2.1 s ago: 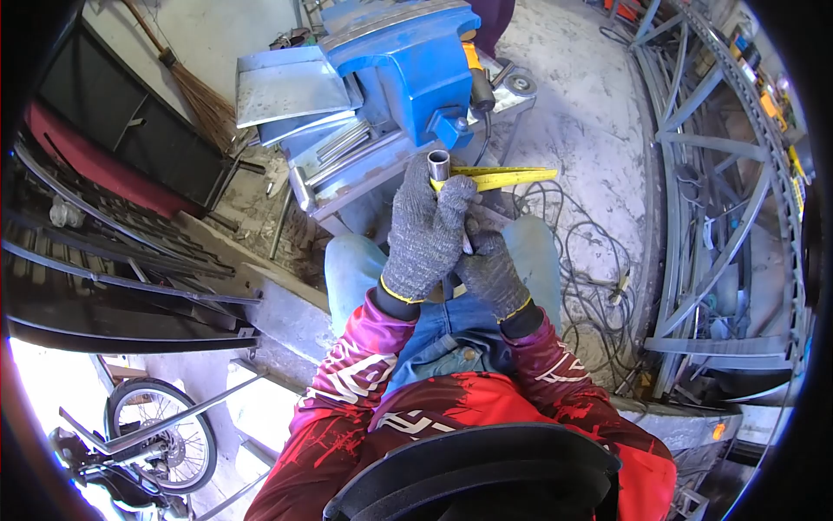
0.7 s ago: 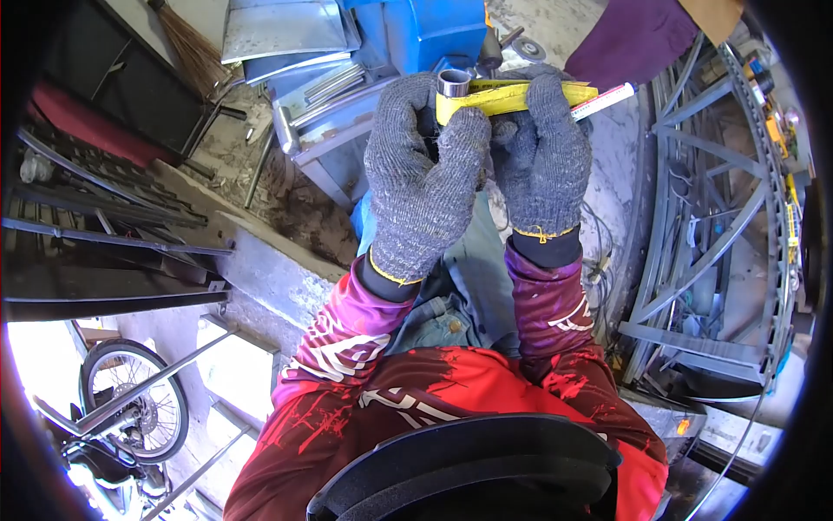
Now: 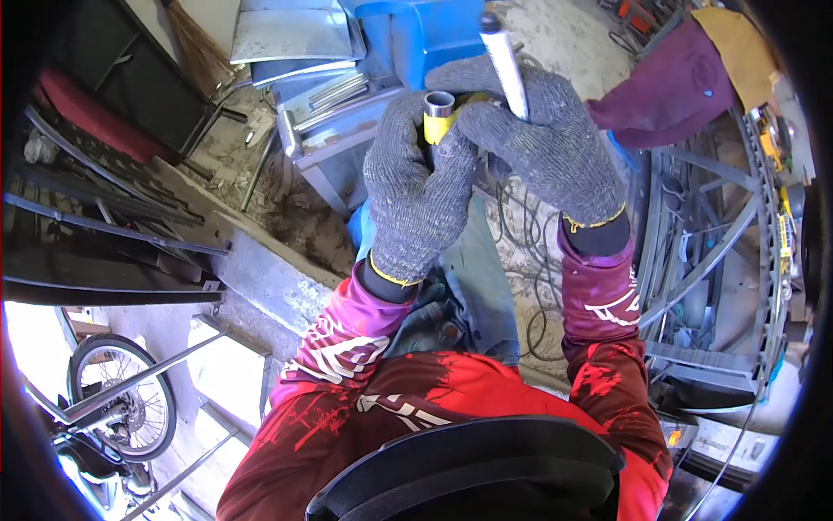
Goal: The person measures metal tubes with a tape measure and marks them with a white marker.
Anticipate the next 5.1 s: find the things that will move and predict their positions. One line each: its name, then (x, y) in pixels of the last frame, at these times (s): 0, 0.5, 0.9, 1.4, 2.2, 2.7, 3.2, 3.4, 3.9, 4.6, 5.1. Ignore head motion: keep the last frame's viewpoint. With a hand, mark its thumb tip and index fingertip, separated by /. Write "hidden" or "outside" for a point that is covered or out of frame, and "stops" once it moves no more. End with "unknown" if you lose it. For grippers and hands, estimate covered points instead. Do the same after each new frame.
shiny metal tube: (439, 104) (443, 116) (421, 111) (446, 113) (458, 93) (467, 92) (465, 96) (464, 96) (468, 93) (482, 91) (478, 91)
yellow measuring tape strip: (442, 126) (449, 136) (427, 129) (447, 132) (467, 113) (467, 113) (461, 116) (461, 116) (466, 113) (475, 108) (473, 109)
white marker with black cap: (505, 69) (531, 79) (479, 74) (491, 76) (540, 63) (524, 63) (539, 66) (530, 67) (546, 72) (561, 73) (564, 75)
left hand: (465, 126)/(447, 108) (463, 145)/(442, 130) (441, 140)/(423, 123) (462, 142)/(447, 126) (463, 125)/(446, 99) (475, 126)/(461, 100) (471, 127)/(467, 117) (468, 123)/(466, 114) (465, 123)/(460, 106) (475, 122)/(473, 108) (476, 121)/(468, 102)
right hand: (476, 116)/(466, 81) (458, 131)/(447, 98) (451, 126)/(450, 104) (464, 125)/(470, 93) (498, 108)/(495, 81) (482, 118)/(474, 79) (485, 107)/(482, 88) (485, 108)/(484, 95) (490, 110)/(485, 90) (496, 110)/(492, 85) (493, 115)/(492, 87)

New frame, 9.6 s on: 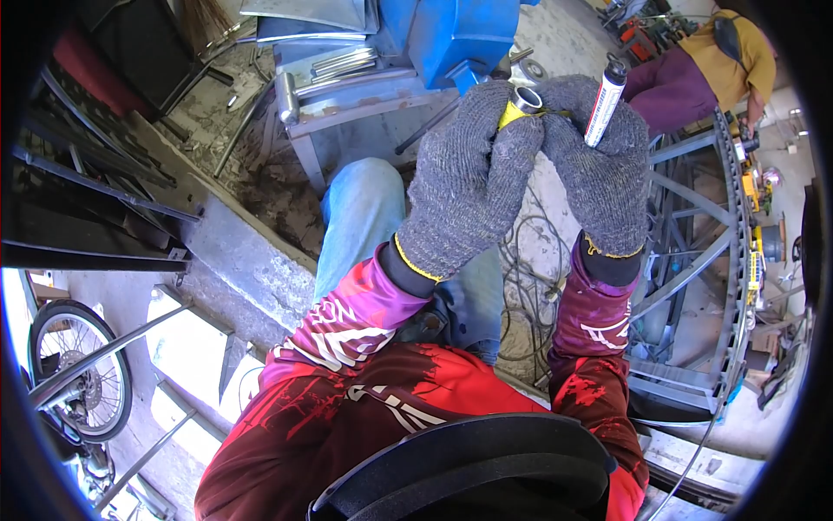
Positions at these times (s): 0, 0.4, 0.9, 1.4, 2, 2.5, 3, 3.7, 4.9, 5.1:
shiny metal tube: (526, 100) (526, 101) (526, 101) (516, 97) (504, 98) (529, 99) (540, 102) stops
yellow measuring tape strip: (514, 115) (515, 115) (514, 115) (504, 112) (496, 111) (521, 115) (528, 116) (533, 118) stops
white marker with black cap: (605, 106) (602, 105) (599, 103) (587, 97) (563, 95) (598, 106) (609, 105) (616, 105) (614, 112) (616, 114)
left hand: (527, 123)/(520, 100) (525, 122)/(518, 105) (526, 122)/(519, 110) (521, 123)/(511, 104) (503, 117)/(505, 112) (512, 130)/(510, 119) (526, 133)/(518, 112) (534, 133)/(527, 111) (527, 136)/(520, 104) (529, 137)/(522, 107)
right hand: (549, 120)/(538, 95) (538, 121)/(539, 95) (538, 118)/(538, 95) (534, 117)/(529, 92) (522, 117)/(526, 91) (547, 117)/(550, 100) (548, 119)/(548, 99) (548, 121)/(546, 97) (546, 133)/(543, 99) (547, 134)/(545, 102)

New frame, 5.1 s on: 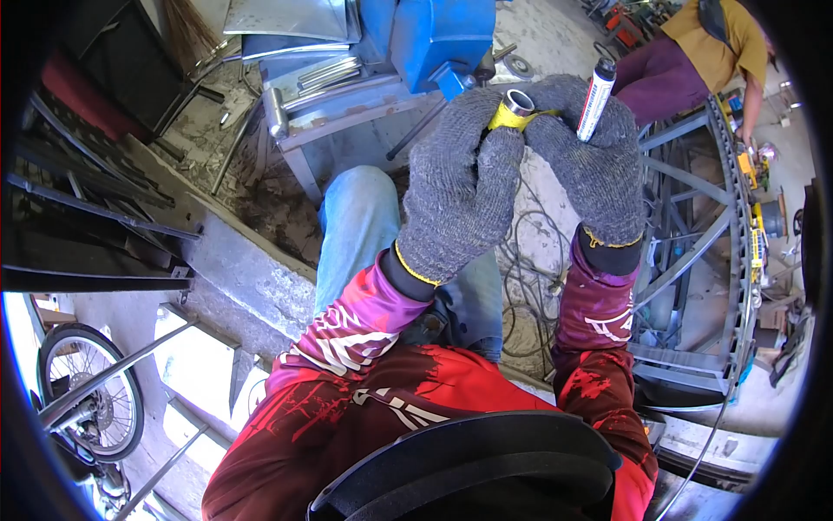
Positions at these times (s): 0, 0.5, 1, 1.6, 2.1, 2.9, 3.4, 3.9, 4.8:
shiny metal tube: (518, 103) (516, 104) (521, 106) (525, 107) (525, 102) (522, 100) (525, 101) (528, 109) (538, 112)
yellow measuring tape strip: (512, 119) (508, 120) (515, 123) (517, 122) (515, 117) (518, 115) (521, 119) (524, 124) (531, 126)
white marker with black cap: (596, 102) (591, 101) (596, 105) (598, 103) (592, 99) (562, 97) (566, 101) outside (349, 52)
left hand: (508, 133)/(499, 104) (502, 137)/(498, 105) (510, 139)/(504, 109) (520, 139)/(511, 104) (516, 131)/(510, 108) (527, 125)/(522, 108) (567, 122)/(567, 88) (497, 11)/outside (344, 64)/(337, 60)
right hand: (527, 128)/(523, 97) (527, 125)/(514, 97) (534, 127)/(529, 99) (530, 125)/(529, 100) (532, 120)/(526, 96) (542, 114)/(537, 103) (544, 128)/(539, 94) (540, 124)/(538, 110) (545, 128)/(537, 107)

